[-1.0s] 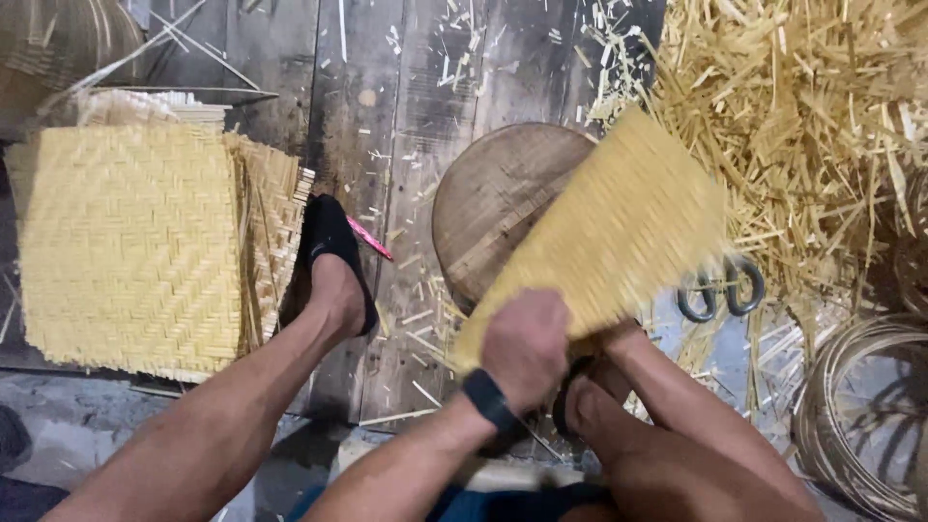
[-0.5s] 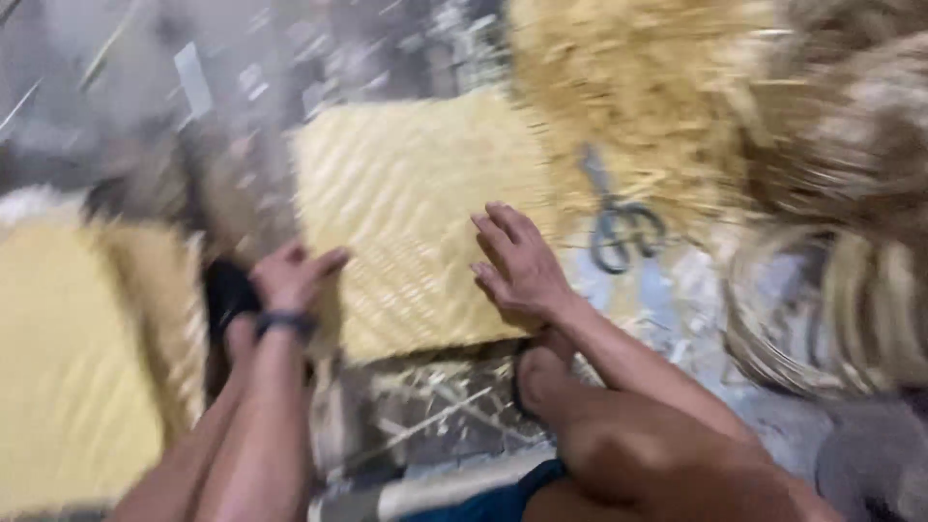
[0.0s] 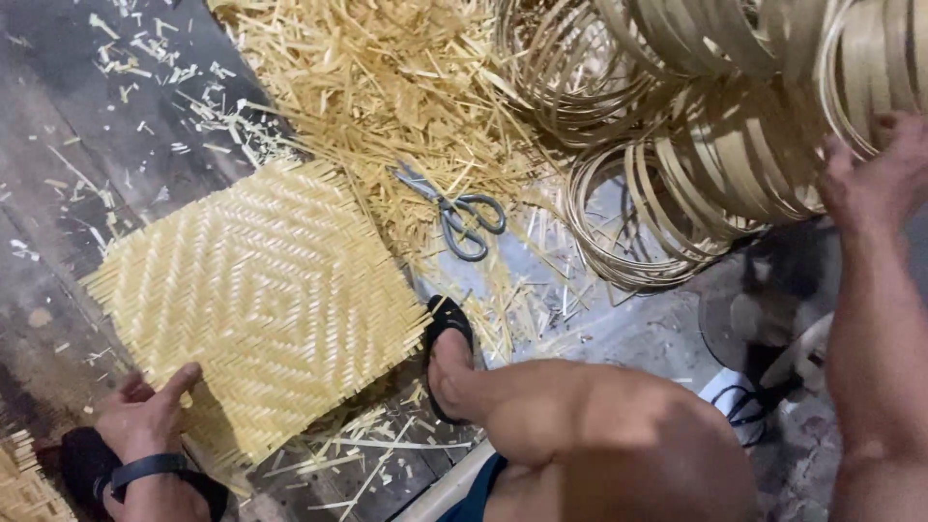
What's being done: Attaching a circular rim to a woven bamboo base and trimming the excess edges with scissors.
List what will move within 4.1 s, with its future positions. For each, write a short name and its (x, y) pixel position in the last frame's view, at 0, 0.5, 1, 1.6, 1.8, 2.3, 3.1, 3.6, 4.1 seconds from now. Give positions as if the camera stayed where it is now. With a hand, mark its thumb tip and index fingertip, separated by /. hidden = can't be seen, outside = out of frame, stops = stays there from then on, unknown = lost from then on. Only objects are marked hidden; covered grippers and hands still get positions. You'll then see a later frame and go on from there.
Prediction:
circular bamboo rim: (887, 65) outside (242, 234) (278, 324) (271, 332) (249, 307) (264, 306) (270, 294) (253, 301)
left hand: (192, 370)/(149, 381) (145, 354)/(44, 374) outside (92, 340)/(134, 348) (92, 350)/(123, 362) (156, 356)/(143, 351) (179, 361)/(163, 361) (191, 358)/(179, 357) (176, 331)/(138, 324)
right hand: (836, 148)/(881, 118) outside unknown

